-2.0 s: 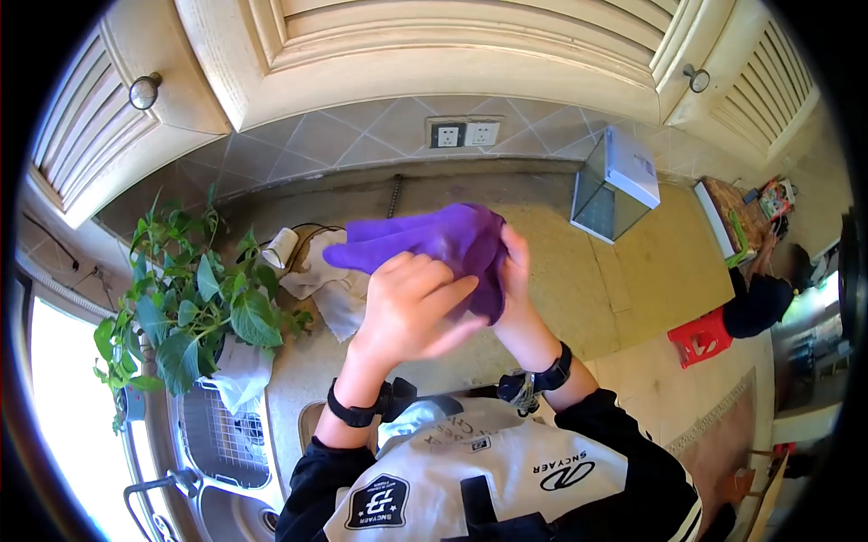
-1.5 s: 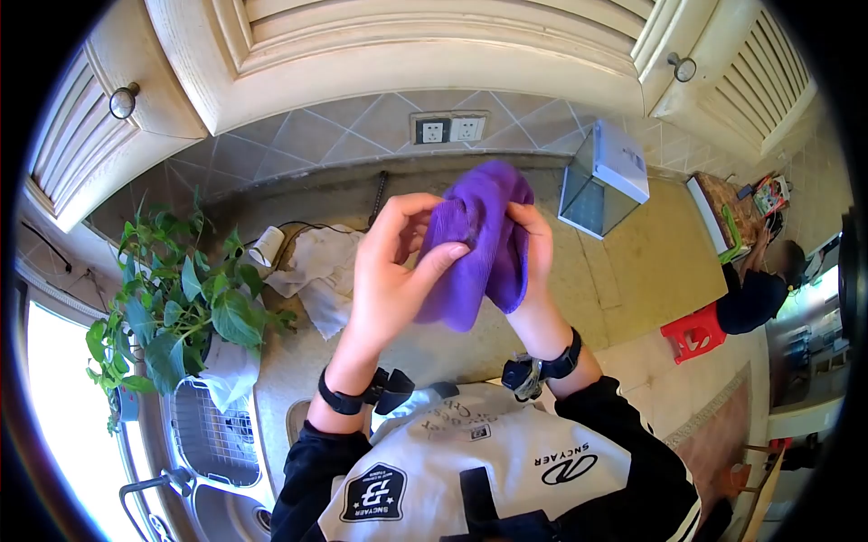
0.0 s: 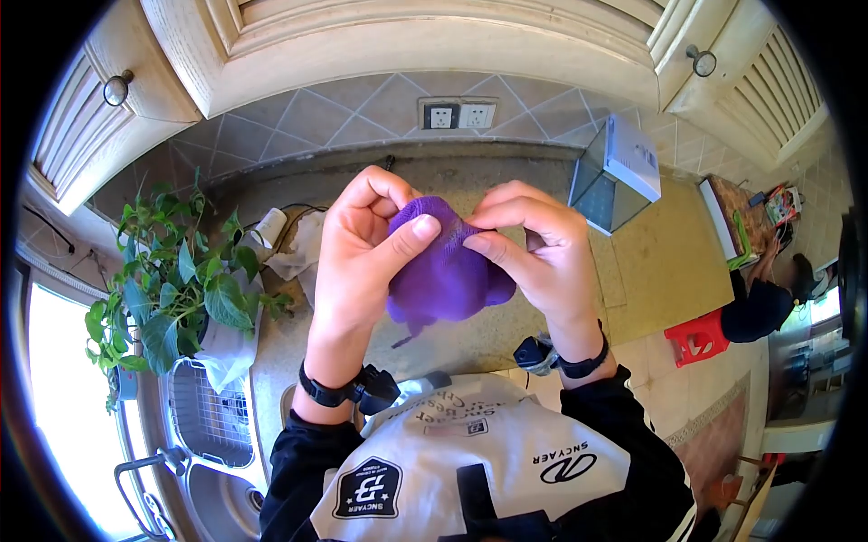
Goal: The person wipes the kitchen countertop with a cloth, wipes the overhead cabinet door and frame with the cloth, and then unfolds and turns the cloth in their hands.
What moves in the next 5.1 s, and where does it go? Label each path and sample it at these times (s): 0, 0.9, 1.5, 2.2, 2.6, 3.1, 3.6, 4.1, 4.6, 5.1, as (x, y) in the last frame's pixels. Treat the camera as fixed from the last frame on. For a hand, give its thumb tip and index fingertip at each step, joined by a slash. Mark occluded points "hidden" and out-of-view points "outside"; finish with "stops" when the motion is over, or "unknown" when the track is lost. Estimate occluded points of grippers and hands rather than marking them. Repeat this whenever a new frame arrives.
purple cloth: (442, 268) (447, 299) (457, 275) (585, 77) (565, 94) (517, 75) (429, 79) (370, 104) (449, 73) (415, 88)
left hand: (434, 223)/(410, 205) (428, 235)/(454, 236) (479, 218)/(464, 163) (426, 102)/(438, 48) (415, 107)/(432, 56) (411, 111)/(422, 62) (398, 118)/(402, 64) (384, 120)/(391, 83) (380, 121)/(394, 63) (373, 121)/(390, 64)
right hand: (466, 244)/(471, 225) (477, 260)/(470, 245) (477, 239)/(461, 195) (593, 62)/(605, 29) (578, 50)/(585, 37) (517, 43)/(518, 24) (421, 36)/(412, 17) (357, 41)/(338, 24) (442, 37)/(434, 16) (421, 40)/(406, 18)

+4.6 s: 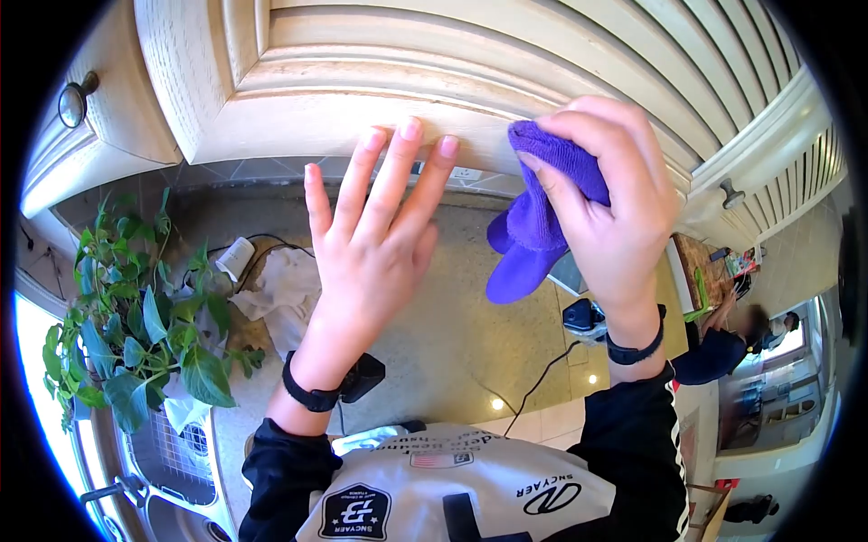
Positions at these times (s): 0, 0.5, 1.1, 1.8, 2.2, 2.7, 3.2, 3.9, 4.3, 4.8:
purple cloth: (540, 210) (492, 214) (498, 221) (504, 225) (395, 223) (279, 209) (275, 198) (367, 201) (347, 209) (416, 192)
left hand: (412, 209)/(450, 148) (406, 211)/(447, 149) (398, 204)/(413, 136) (338, 209)/(336, 140) (324, 208)/(314, 135) (305, 213)/(311, 145) (303, 204)/(313, 147) (324, 209)/(305, 135) (324, 205)/(297, 136) (386, 209)/(406, 149)
right hand: (534, 151)/(547, 132) (508, 146)/(509, 118) (521, 135)/(515, 111) (497, 132)/(492, 103) (408, 118)/(391, 92) (267, 120)/(228, 98) (278, 119)/(254, 91) (377, 110)/(354, 85) (349, 132)/(346, 104) (433, 125)/(417, 97)

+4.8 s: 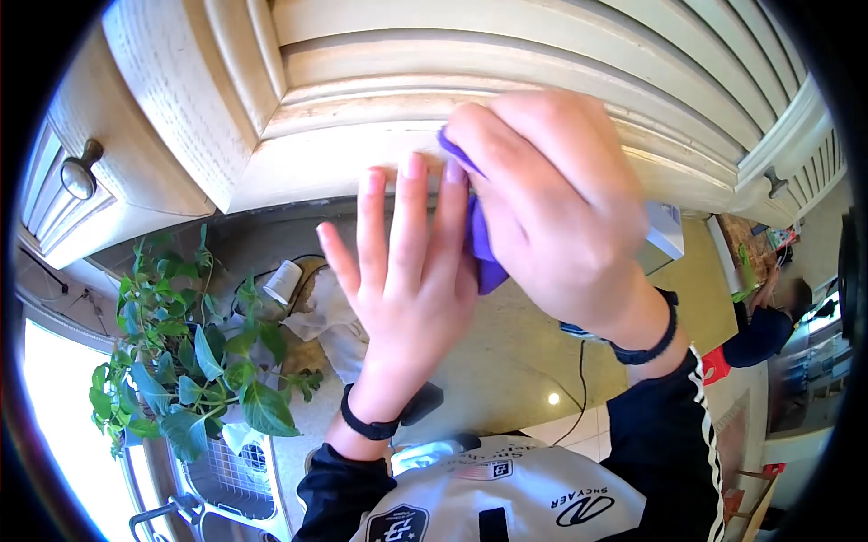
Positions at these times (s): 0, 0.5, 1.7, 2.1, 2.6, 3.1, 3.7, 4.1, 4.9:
purple cloth: (480, 233) (541, 260) (556, 424) (560, 477) (580, 457) (587, 442) (641, 359) (726, 219) (718, 220)
left hand: (441, 239)/(456, 174) (513, 241)/(509, 174) (526, 393)/(534, 384) (549, 443)/(563, 429) (565, 417)/(575, 426) (594, 393)/(601, 393) (626, 299)/(664, 266) (662, 234)/(694, 191) (652, 228)/(674, 187)
right hand: (486, 154)/(470, 130) (531, 166)/(541, 139) (586, 378)/(577, 361) (599, 437)/(586, 424) (595, 439)/(586, 416) (605, 420)/(597, 404) (649, 333)/(646, 303) (715, 213)/(738, 198) (709, 220)/(730, 197)

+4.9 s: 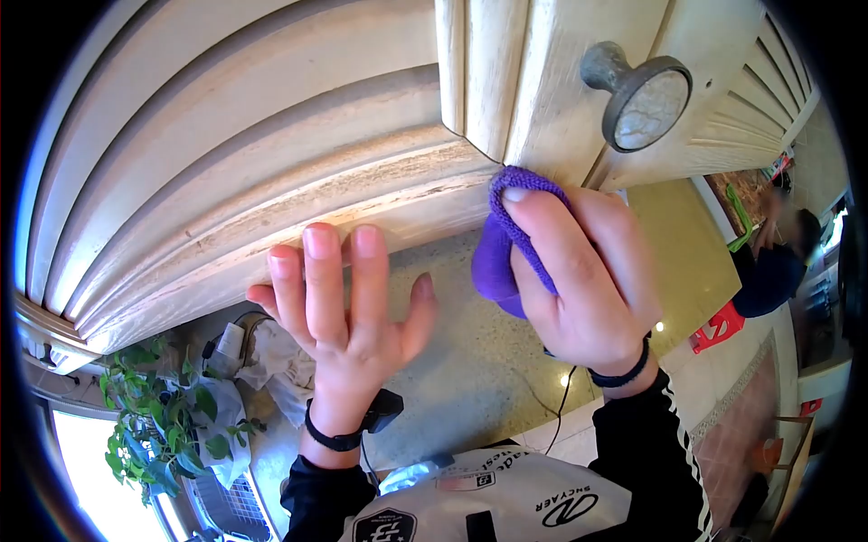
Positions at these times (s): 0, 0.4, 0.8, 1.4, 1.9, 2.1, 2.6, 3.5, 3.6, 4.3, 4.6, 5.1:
purple cloth: (505, 244) (437, 257) (469, 254) (489, 252) (462, 268) (462, 282) (433, 280) (347, 311) (332, 327) (337, 331) (260, 381) (215, 355)
left hand: (415, 275)/(368, 226) (399, 281)/(361, 225) (395, 280)/(374, 226) (354, 291)/(351, 242) (359, 280)/(367, 240) (362, 278)/(371, 237) (377, 276)/(367, 234) (389, 303)/(365, 244) (382, 305)/(350, 246) (308, 308)/(255, 260) (307, 316)/(274, 261) (265, 316)/(222, 280)
right hand: (510, 238)/(506, 189) (460, 248)/(433, 202) (486, 230)/(481, 169) (508, 213)/(488, 176) (481, 193)/(484, 156) (496, 180)/(490, 144) (450, 179)/(425, 160) (356, 218)/(330, 190) (328, 252)/(302, 219) (331, 215)/(285, 202) (231, 279)/(188, 263) (199, 263)/(155, 268)

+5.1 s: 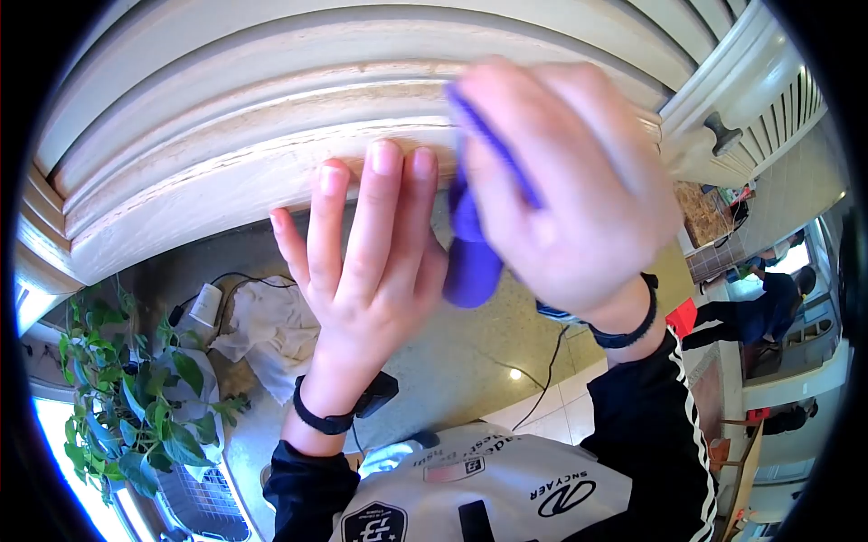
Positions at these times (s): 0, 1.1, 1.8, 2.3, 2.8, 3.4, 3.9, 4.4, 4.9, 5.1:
purple cloth: (469, 224) (547, 230) (472, 229) (279, 319) (344, 285) (329, 286) (247, 315) (177, 351) (222, 378) (263, 338)
left hand: (408, 223)/(414, 157) (391, 236)/(394, 153) (307, 242)/(290, 170) (307, 242)/(302, 186) (303, 246)/(293, 172) (270, 262)/(195, 193) (237, 266)/(176, 207) (227, 275)/(191, 224) (242, 280)/(189, 228) (238, 293)/(161, 221)
right hand: (483, 113)/(469, 81) (532, 128)/(542, 100) (452, 107)/(473, 66) (245, 147)/(188, 132) (307, 122)/(246, 98) (293, 134)/(237, 119) (192, 158)/(134, 162) (98, 211)/(71, 214) (112, 236)/(92, 219) (171, 196)/(153, 174)

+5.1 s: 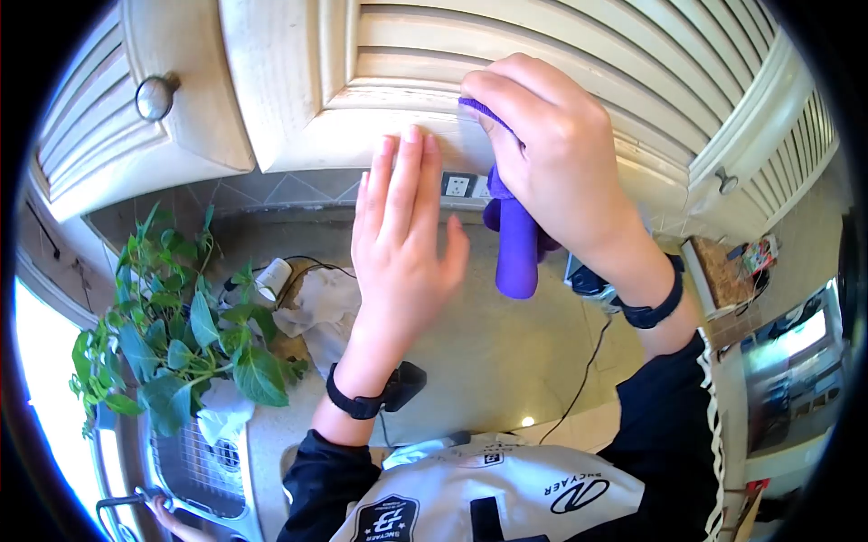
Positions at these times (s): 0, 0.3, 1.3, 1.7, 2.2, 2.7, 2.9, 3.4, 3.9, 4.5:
purple cloth: (513, 224) (487, 257) (713, 301) (731, 327) (730, 331) (737, 322) (740, 311) (739, 291) (721, 296) (702, 295)
left hand: (437, 220)/(426, 141) (454, 231)/(438, 176) (697, 291)/(701, 255) (725, 309)/(723, 301) (729, 299)/(729, 310) (738, 301)/(736, 306) (741, 293)/(741, 293) (738, 279)/(737, 277) (730, 280)/(730, 276) (680, 281)/(678, 290)
right hand: (482, 127)/(481, 110) (356, 121)/(351, 105) (722, 274)/(723, 265) (738, 305)/(736, 298) (736, 308)/(729, 315) (741, 313)/(736, 310) (741, 303)/(740, 297) (738, 276)/(741, 271) (720, 289)/(707, 287) (728, 283)/(718, 269)

